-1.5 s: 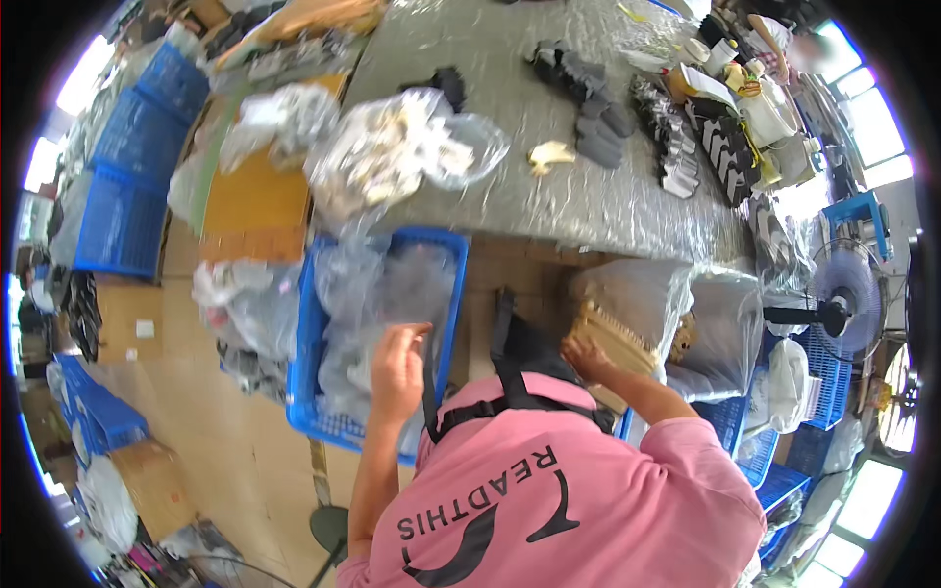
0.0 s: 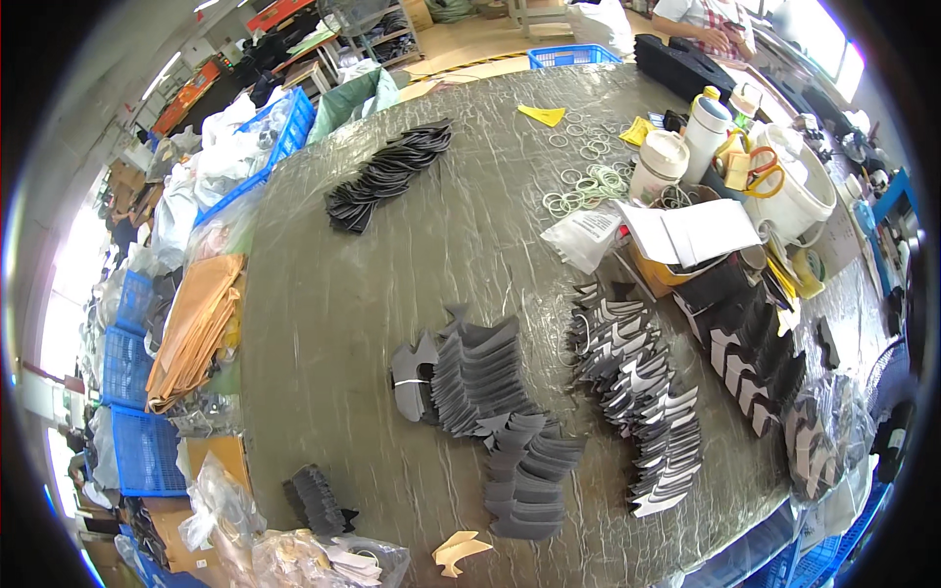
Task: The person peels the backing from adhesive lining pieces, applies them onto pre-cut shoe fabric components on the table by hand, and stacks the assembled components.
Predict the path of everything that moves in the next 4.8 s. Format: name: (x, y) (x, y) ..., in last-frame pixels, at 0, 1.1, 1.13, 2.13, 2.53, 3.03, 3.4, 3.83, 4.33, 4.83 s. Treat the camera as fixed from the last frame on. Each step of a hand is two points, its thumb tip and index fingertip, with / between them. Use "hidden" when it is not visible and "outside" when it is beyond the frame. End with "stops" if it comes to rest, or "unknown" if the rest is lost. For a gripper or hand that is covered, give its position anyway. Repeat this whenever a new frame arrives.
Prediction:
bunch of tan-backed lining pieces: (459, 550) (459, 550) (459, 550) (459, 550) (459, 550) (459, 550) (459, 550) (459, 550) (473, 525) (467, 530)
right hand: (575, 406)/(576, 384) (614, 574)/(620, 566) (614, 577)/(620, 570) (645, 459)/(682, 415) (640, 468)/(681, 384) (635, 480)/(670, 396) (637, 479)/(669, 395) (627, 448)/(651, 388) (646, 475)/(652, 460) (478, 450)/(506, 384)

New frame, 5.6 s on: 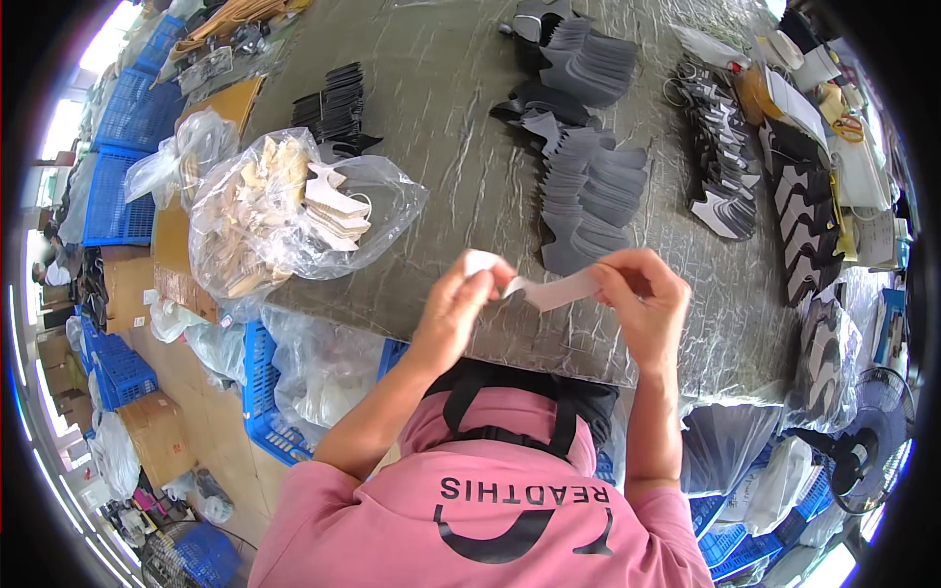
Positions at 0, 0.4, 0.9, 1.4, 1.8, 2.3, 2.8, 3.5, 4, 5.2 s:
bunch of tan-backed lining pieces: (482, 265) (533, 308) (537, 312) (508, 330) (533, 339) (532, 375) (507, 332) (542, 335) (539, 369) (457, 313)
white adhesive lining piece: (559, 291) (585, 274) (569, 297) (550, 336) (556, 312) (623, 320) (559, 334) (566, 325) (562, 323) (684, 250)
dark gray fabric piece: hidden hidden hidden (583, 265) (583, 265) (568, 322) (577, 327) (567, 332) (563, 329) (682, 245)
tan backing paper: hidden hidden hidden (679, 330) (665, 364) (644, 405) (597, 411) hidden hidden hidden
left hand: (486, 275)/(506, 274) (549, 341)/(552, 310) (545, 350)/(554, 322) (518, 359)/(515, 352) (542, 339)/(549, 329) (511, 354)/(548, 325) (528, 323)/(523, 315) (516, 334)/(529, 309) (510, 343)/(543, 321) (483, 309)/(492, 279)
right hand: (600, 271)/(602, 265) (549, 338)/(566, 331) (543, 355)/(563, 351) (698, 311)/(707, 313) (568, 350)/(573, 329) (652, 356)/(657, 350) (594, 358)/(602, 345) (592, 344)/(611, 319) (594, 343)/(598, 329) (699, 273)/(702, 267)

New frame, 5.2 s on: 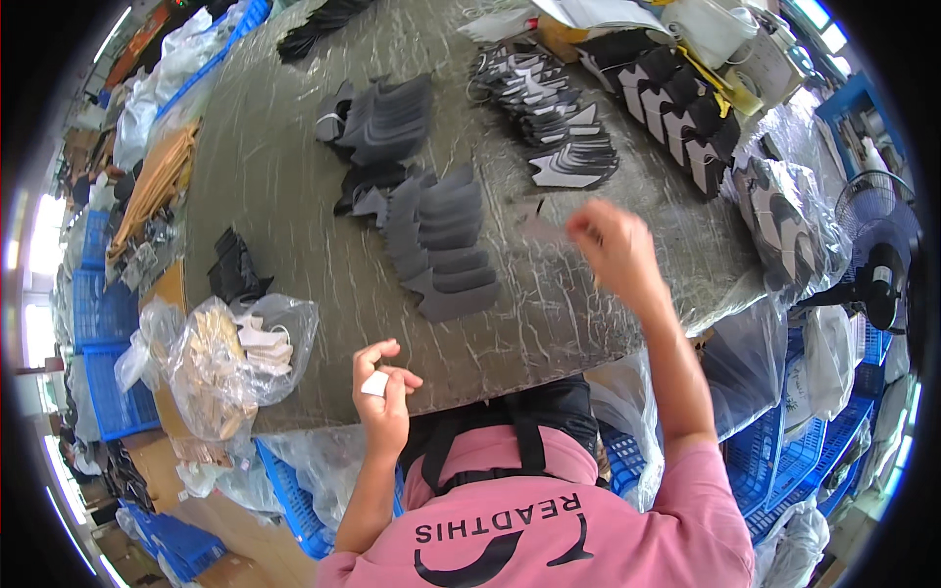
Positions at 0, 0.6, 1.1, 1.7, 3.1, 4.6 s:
bunch of tan-backed lining pieces: (375, 384) (486, 289) (570, 218) (550, 333) (505, 266) (435, 365)
white adhesive lining piece: (543, 226) (578, 179) stops
dark gray fabric piece: (540, 223) (578, 181) (577, 185) (573, 181) (573, 181) hidden
left hand: (398, 371)/(393, 344) (486, 304)/(503, 281) (553, 231)/(564, 190) (542, 322)/(561, 300) (524, 281)/(537, 261) (457, 384)/(450, 365)
right hand: (577, 236)/(577, 228) (741, 358)/(749, 357) (788, 259)/(792, 256) (670, 60)/(663, 56) (801, 124)/(797, 130) (464, 383)/(478, 374)

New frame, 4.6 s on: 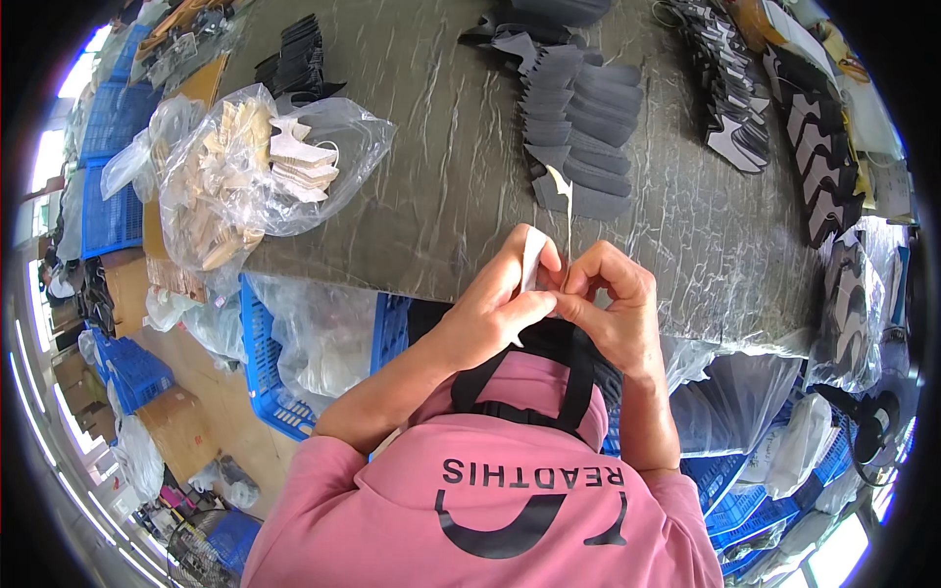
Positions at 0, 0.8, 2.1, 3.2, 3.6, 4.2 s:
bunch of tan-backed lining pieces: (531, 262) (512, 287) (500, 259) (542, 276) (545, 298) (513, 226)
white adhesive lining piece: (568, 220) (567, 293) (551, 267) (562, 260) (563, 259) (556, 263)
dark gray fabric piece: (581, 197) (581, 197) (581, 197) (564, 263) (563, 265) (559, 270)
tan backing paper: hidden (629, 262) (599, 368) (602, 351) (608, 356) (616, 355)
left hand: (548, 295)/(550, 269) (516, 319)/(518, 308) (520, 255)/(517, 245) (511, 274)/(541, 247) (506, 278)/(545, 250) (498, 231)/(523, 211)
right hand: (548, 296)/(573, 292) (671, 245)/(679, 249) (594, 287)/(595, 278) (598, 276)/(606, 259) (587, 277)/(593, 259) (582, 287)/(589, 262)

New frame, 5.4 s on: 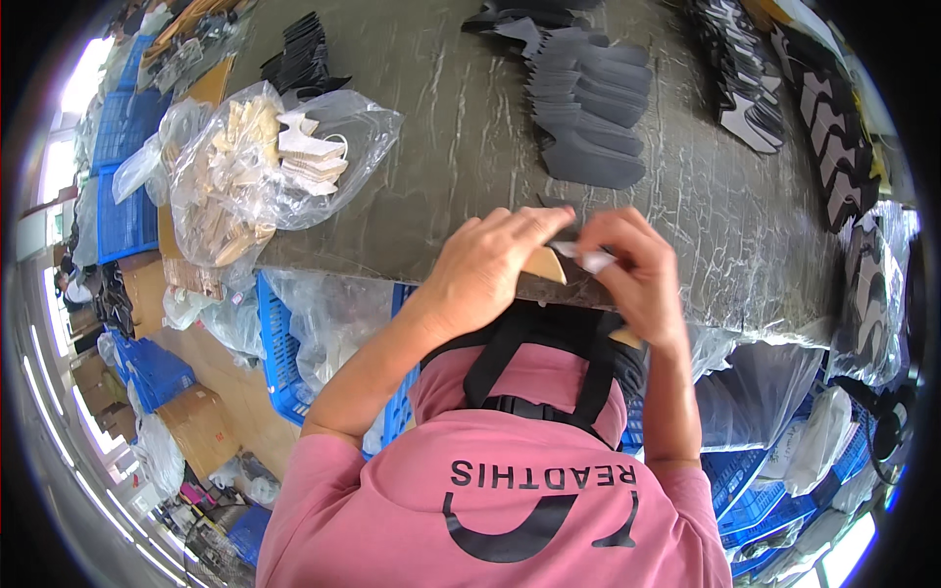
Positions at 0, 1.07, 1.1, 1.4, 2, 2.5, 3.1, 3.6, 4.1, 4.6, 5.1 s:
bunch of tan-backed lining pieces: (544, 265) (529, 235) (534, 234) (554, 237) (557, 260) (562, 267) (557, 292) (483, 249) (578, 247) (527, 249) (546, 254)
white adhesive lining piece: (585, 257) (564, 250) (565, 251) (575, 259) (577, 257) (576, 259) (576, 253) (720, 155) (744, 132) stops
dark gray fabric piece: (570, 235) (587, 251) (587, 251) (587, 251) (583, 254) (582, 258) (578, 258) (720, 152) (744, 135) stops
tan backing paper: (625, 337) (638, 353) (636, 353) (623, 350) (625, 349) (620, 344) (703, 294) (754, 257) (654, 325) (619, 361) (614, 355)
left hand: (519, 254)/(562, 216) (535, 233)/(531, 219) (537, 231)/(533, 216) (542, 231)/(542, 211) (531, 255)/(547, 236) (525, 263)/(554, 240) (517, 268)/(552, 239) (496, 241)/(513, 202) (598, 250)/(604, 268) (565, 267)/(564, 246) (565, 280)/(573, 259)
right hand: (591, 261)/(590, 249) (601, 272)/(608, 246) (603, 272)/(610, 246) (608, 268)/(617, 240) (610, 274)/(622, 239) (606, 273)/(621, 238) (600, 277)/(607, 255) (741, 183)/(742, 175) (603, 241)/(611, 233) (573, 276)/(591, 265) (570, 287)/(592, 279)

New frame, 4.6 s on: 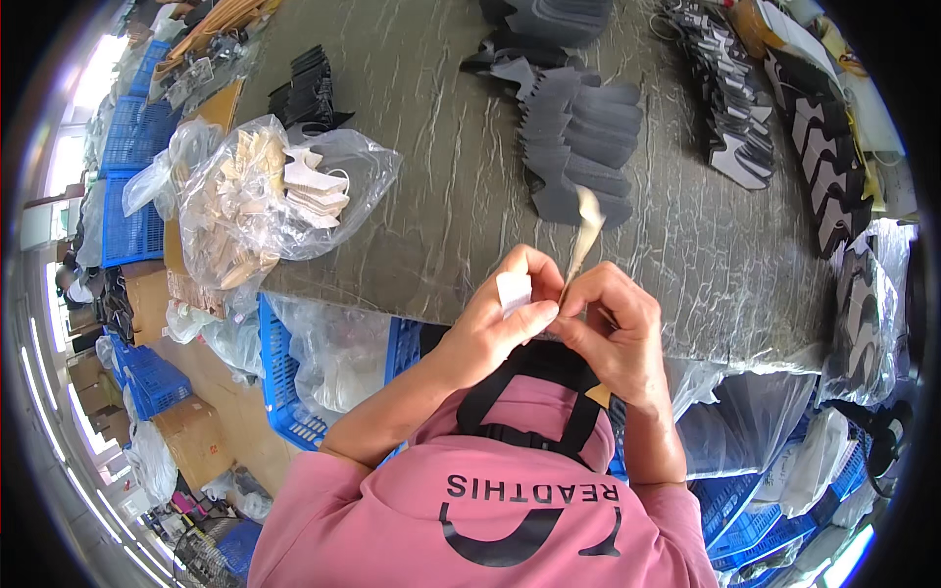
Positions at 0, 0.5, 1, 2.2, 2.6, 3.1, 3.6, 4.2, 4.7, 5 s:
bunch of tan-backed lining pieces: (513, 291) (532, 295) (543, 289) (545, 250) (522, 333) (536, 283) (551, 295) (550, 321) (472, 280) (539, 295)
white adhesive lining piece: (582, 243) (575, 249) (566, 256) (615, 286) (594, 303) (567, 286) (572, 279) (568, 285) (717, 190) (749, 179)
dark gray fabric piece: hidden hidden (575, 208) (585, 209) (556, 274) (578, 286) (576, 288) (569, 292) (714, 187) (748, 182)
tan backing paper: (598, 395) (595, 390) hidden (642, 386) (643, 404) (617, 381) hidden hidden hidden hidden
left hand: (548, 308)/(548, 287) (549, 320)/(557, 299) (546, 319)/(559, 303) (535, 240)/(557, 213) (507, 309)/(541, 280) (532, 270)/(528, 263) (521, 287)/(536, 269) (513, 310)/(544, 279) (489, 279)/(498, 245) (543, 294)/(559, 303)
right hand: (557, 315)/(573, 306) (555, 325)/(575, 319) (540, 338)/(576, 331) (642, 301)/(646, 285) (628, 321)/(636, 315) (604, 305)/(611, 295) (602, 299)/(614, 285) (596, 306)/(605, 288) (734, 216)/(737, 209) (676, 240)/(683, 225)

